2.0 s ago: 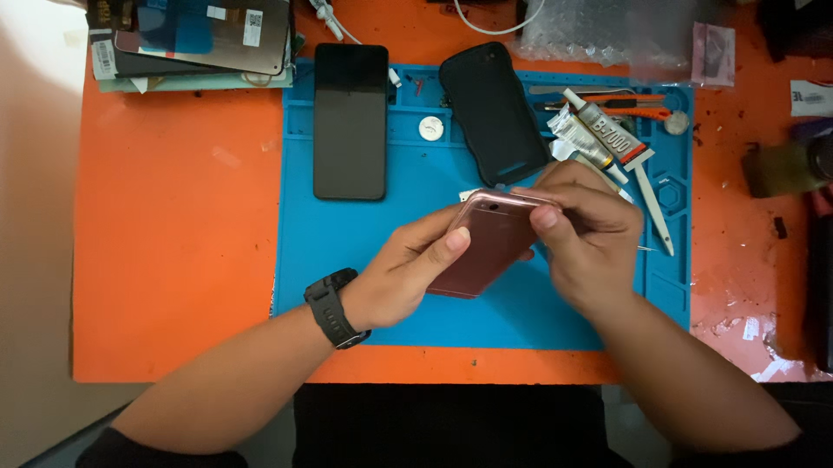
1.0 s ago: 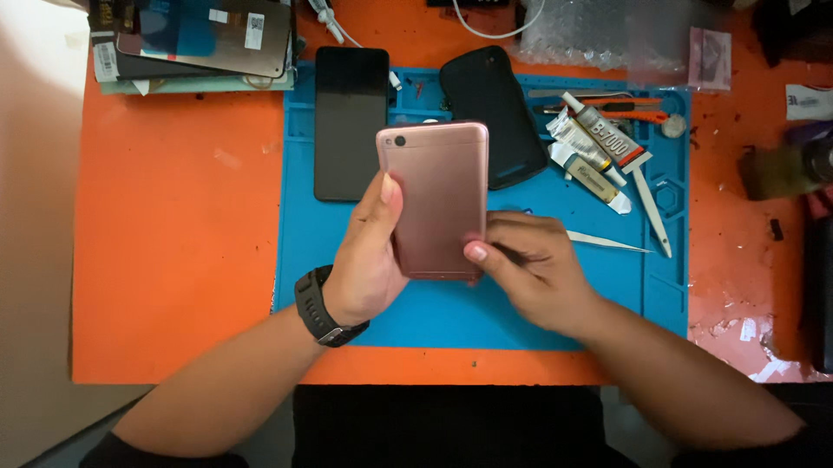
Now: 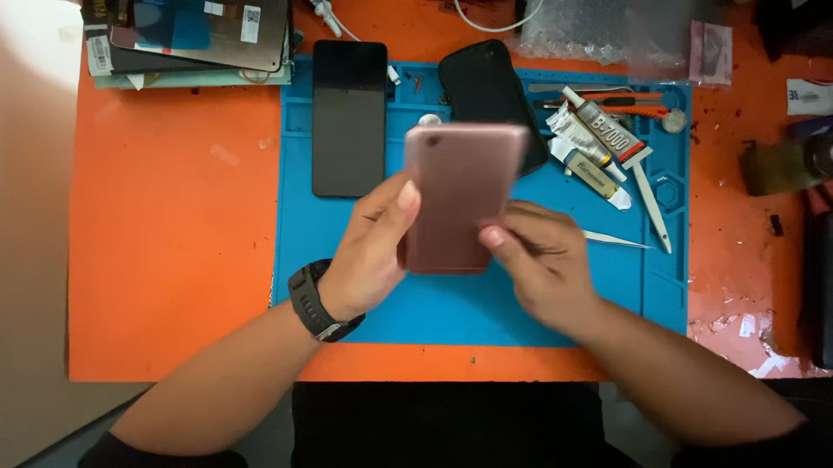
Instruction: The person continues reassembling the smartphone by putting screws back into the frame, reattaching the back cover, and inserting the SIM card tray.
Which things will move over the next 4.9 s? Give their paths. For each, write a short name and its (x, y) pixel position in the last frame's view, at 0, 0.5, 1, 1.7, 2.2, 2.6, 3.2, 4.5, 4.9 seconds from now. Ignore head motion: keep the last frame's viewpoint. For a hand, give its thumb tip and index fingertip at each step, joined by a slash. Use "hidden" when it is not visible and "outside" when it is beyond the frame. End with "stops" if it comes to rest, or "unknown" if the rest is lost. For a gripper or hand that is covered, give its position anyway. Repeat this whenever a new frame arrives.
rose gold smartphone: (458, 198) (519, 172) (537, 191) (472, 132) (518, 124) (454, 192) (471, 190) (385, 153) (389, 159)
left hand: (409, 190)/(451, 167) (463, 205)/(484, 183) (487, 231)/(502, 207) (441, 186)/(456, 162) (475, 228)/(476, 211) (446, 271)/(389, 118) (471, 233)/(475, 205) (382, 167)/(381, 136) (385, 169)/(387, 144)
right hand: (486, 230)/(467, 231) (566, 194)/(537, 199) (592, 187)/(553, 193) (524, 209)/(485, 230) (557, 209)/(505, 229) (523, 200)/(482, 243) (510, 228)/(556, 201) (490, 210)/(490, 200) (483, 219)/(477, 212)

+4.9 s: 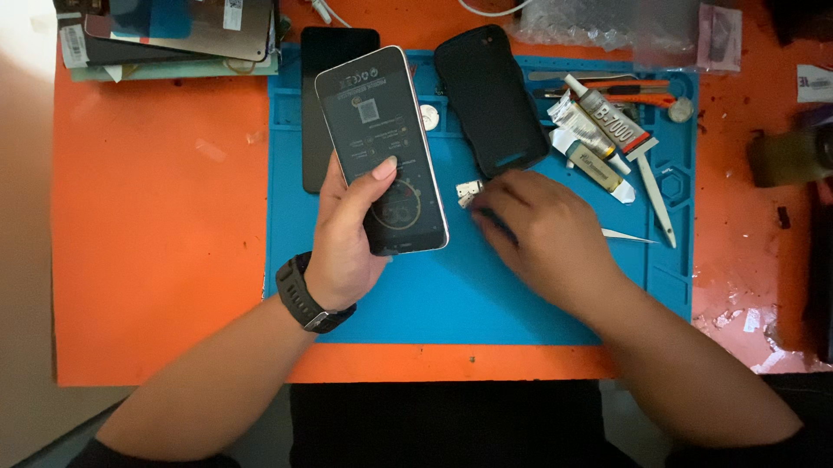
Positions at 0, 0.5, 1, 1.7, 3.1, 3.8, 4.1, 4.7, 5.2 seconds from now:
rose gold smartphone: (383, 151) (391, 155) (385, 150) (409, 166) (414, 169) (401, 166) (393, 153) (421, 172) (421, 169)
small SIM card tray: (466, 202) (458, 203) (476, 218) (466, 235) hidden hidden hidden hidden hidden
small SIM card tray: (469, 189) (469, 189) (469, 189) (469, 189) (469, 189) (473, 205) (478, 212) (475, 224) (474, 220)
left hand: (379, 162)/(381, 135) (390, 172)/(392, 143) (414, 184)/(393, 138) (440, 201)/(414, 146) (435, 204)/(422, 152) (432, 199)/(410, 142) (427, 184)/(403, 135) (452, 205)/(431, 151) (448, 208)/(428, 147)
right hand: (482, 213)/(476, 206) (471, 202)/(466, 196) (484, 219)/(487, 207) (472, 237)/(469, 233) (476, 242)/(473, 222) (485, 206)/(488, 199) (494, 209)/(485, 200) (483, 224)/(474, 215) (484, 223)/(478, 211)

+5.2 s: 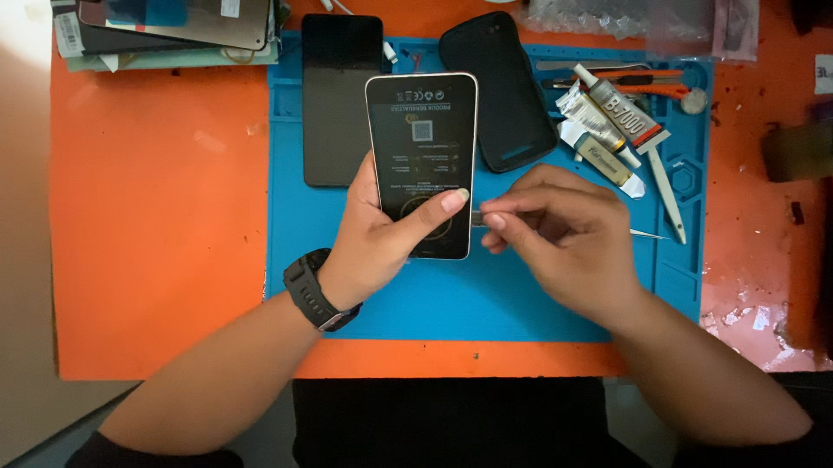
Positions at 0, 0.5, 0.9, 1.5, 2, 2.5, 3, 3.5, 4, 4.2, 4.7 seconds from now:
rose gold smartphone: (423, 165) (424, 168) (434, 177) (507, 236) (505, 223) (502, 235) (501, 247) stops
left hand: (450, 205)/(431, 143) (455, 196)/(439, 153) (457, 213)/(444, 156) (500, 287)/(514, 250) (462, 244)/(465, 207) (464, 249)/(473, 224) (474, 260)/(484, 240) (474, 266)/(475, 239) (473, 266)/(473, 246) (473, 261)/(450, 237) (465, 250)/(457, 238)
right hand: (487, 220)/(481, 208) (490, 223)/(476, 208) (483, 239)/(470, 218) (558, 286)/(501, 158) (549, 239)/(563, 198) (538, 243)/(541, 223) (514, 257)/(519, 236) (518, 258)/(530, 233) (518, 262)/(525, 238) (526, 253)/(528, 230) (521, 247)/(529, 230)

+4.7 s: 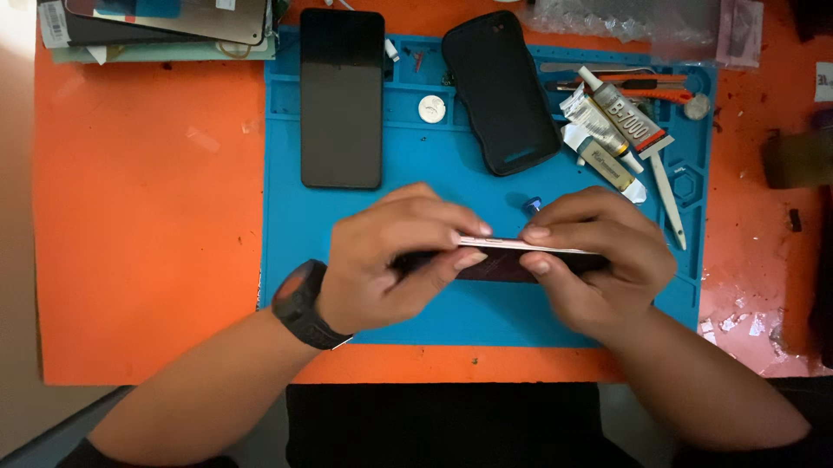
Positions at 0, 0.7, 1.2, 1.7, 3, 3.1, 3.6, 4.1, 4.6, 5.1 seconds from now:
rose gold smartphone: (501, 256) (404, 212) (405, 217) (440, 235) (448, 260) (449, 260) (445, 255) (452, 254) (443, 246) (452, 250)
metal tweezers: (621, 235) (621, 235) (622, 176) (614, 224) (601, 249) (585, 287) (616, 295) (612, 306) (557, 345) (612, 292)
left hand: (470, 257)/(463, 246) (401, 160)/(415, 143) (429, 193)/(414, 143) (455, 240)/(438, 194) (470, 276)/(483, 246) (472, 274)/(485, 244) (470, 265)/(482, 236) (476, 261)/(481, 225) (479, 255)/(480, 216) (477, 255)/(479, 218)
right hand: (526, 253)/(534, 236) (590, 249)/(599, 221) (634, 197)/(637, 171) (569, 222)/(561, 212) (537, 261)/(557, 253) (621, 313)/(564, 285) (545, 287)/(566, 275) (536, 291)/(563, 281) (518, 325)/(519, 299) (538, 275)/(563, 271)

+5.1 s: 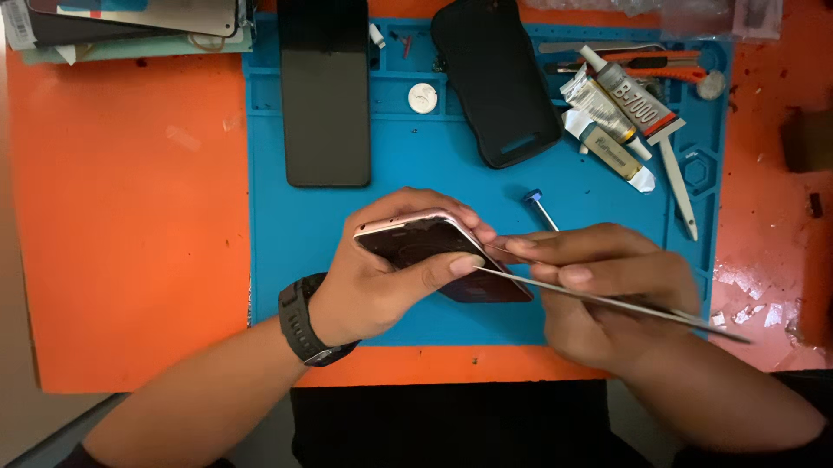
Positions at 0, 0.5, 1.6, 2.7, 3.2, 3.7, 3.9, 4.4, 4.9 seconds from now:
rose gold smartphone: (442, 256) (447, 264) (412, 246) (479, 230) (500, 263) (493, 270) (494, 271) (500, 265) (493, 263)
metal tweezers: (614, 304) (622, 316) (527, 240) (648, 241) (595, 265) (606, 276) (604, 274) (603, 273) (639, 276)
left hand: (468, 262)/(470, 220) (473, 275)/(477, 237) (387, 261)/(398, 192) (449, 253)/(436, 217) (476, 282)/(482, 250) (474, 284)/(484, 258) (471, 278)/(479, 261) (460, 268)/(464, 251) (436, 267)/(443, 247)
right hand: (536, 278)/(563, 277) (611, 315)/(586, 293) (484, 259)/(481, 252) (546, 227)/(570, 204) (514, 272)/(524, 245) (518, 278)/(527, 259) (516, 278)/(520, 261) (509, 281)/(527, 248) (537, 281)/(551, 247)

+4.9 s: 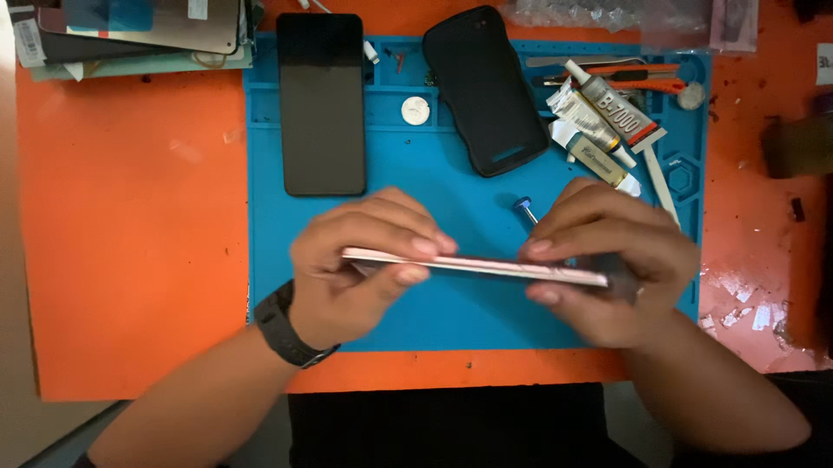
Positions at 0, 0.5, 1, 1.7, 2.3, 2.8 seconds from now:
rose gold smartphone: (479, 266) (504, 240) (424, 298) (511, 302) (504, 290) (439, 189)
metal tweezers: (617, 277) (662, 243) (496, 251) (618, 359) (621, 357) (624, 216)
left hand: (424, 270)/(431, 251) (432, 270)/(432, 212) (457, 317)/(448, 278) (476, 271)/(495, 254) (475, 270)/(492, 250) (466, 262)/(471, 228)
right hand: (523, 284)/(534, 250) (586, 238)/(581, 212) (454, 265)/(450, 240) (478, 333)/(514, 297) (530, 313)/(532, 294) (594, 244)/(616, 160)

